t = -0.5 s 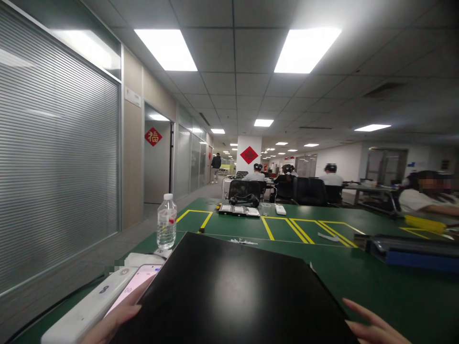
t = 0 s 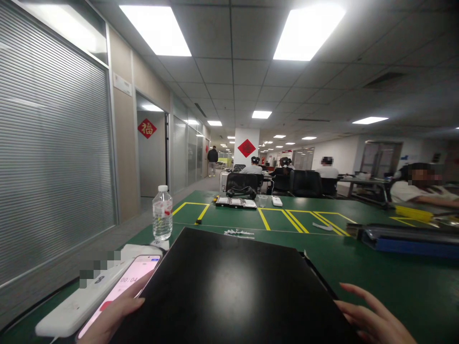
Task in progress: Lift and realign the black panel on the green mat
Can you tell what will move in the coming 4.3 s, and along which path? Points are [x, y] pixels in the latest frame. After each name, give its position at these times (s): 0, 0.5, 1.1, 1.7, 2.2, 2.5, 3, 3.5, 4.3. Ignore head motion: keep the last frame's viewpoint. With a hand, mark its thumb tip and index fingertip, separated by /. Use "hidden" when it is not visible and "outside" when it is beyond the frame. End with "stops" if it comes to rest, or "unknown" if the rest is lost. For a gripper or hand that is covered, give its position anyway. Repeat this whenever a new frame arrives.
black flat display panel: [235, 290] [242, 296] [242, 300] [242, 300] [241, 301] [241, 301] [242, 302] [246, 307] [246, 306]
right hand: [346, 296]/[342, 285] [355, 303]/[349, 294] [348, 304]/[344, 297] [346, 308]/[343, 302] [346, 310]/[339, 307] [346, 312]/[337, 311] [347, 312]/[340, 315] stops

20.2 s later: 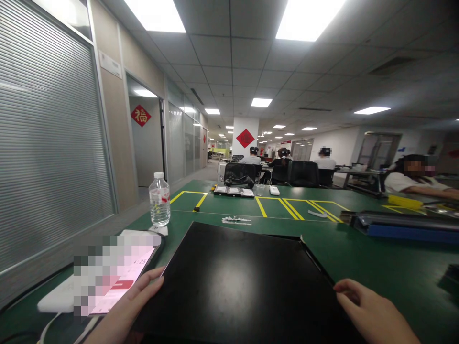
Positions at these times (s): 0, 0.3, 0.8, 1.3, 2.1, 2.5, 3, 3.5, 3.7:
black flat display panel: [240, 280] [240, 281] [240, 279] [240, 280] [246, 286] stops
left hand: [167, 270]/[170, 263] [167, 271]/[171, 262] [168, 274]/[171, 262] [164, 271]/[171, 262] [162, 292]/[168, 280] [162, 296]/[169, 285] [164, 294]/[169, 284] [165, 304]/[173, 284] [163, 312]/[173, 287]
right hand: [338, 293]/[334, 293] [338, 292]/[334, 295] [338, 290]/[334, 294] [338, 290]/[333, 290] [338, 288]/[333, 287] [339, 289]/[334, 289] [339, 289]/[332, 287] [339, 288]/[332, 290] [336, 306]/[326, 283]

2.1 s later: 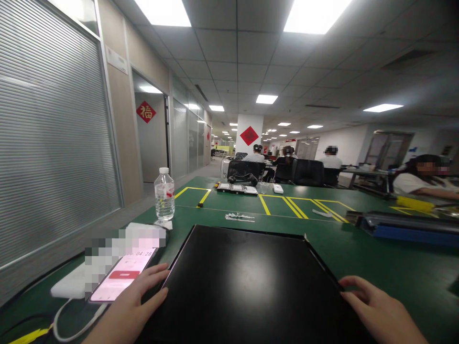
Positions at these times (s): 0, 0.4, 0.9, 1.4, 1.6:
left hand: [168, 284]/[173, 272] [168, 288]/[173, 277] [169, 286]/[174, 276] [170, 295]/[178, 277] [168, 303]/[178, 279]
right hand: [344, 288]/[338, 287] [344, 289]/[339, 288] [344, 289]/[337, 287] [344, 288]/[337, 289] [341, 305]/[330, 283]

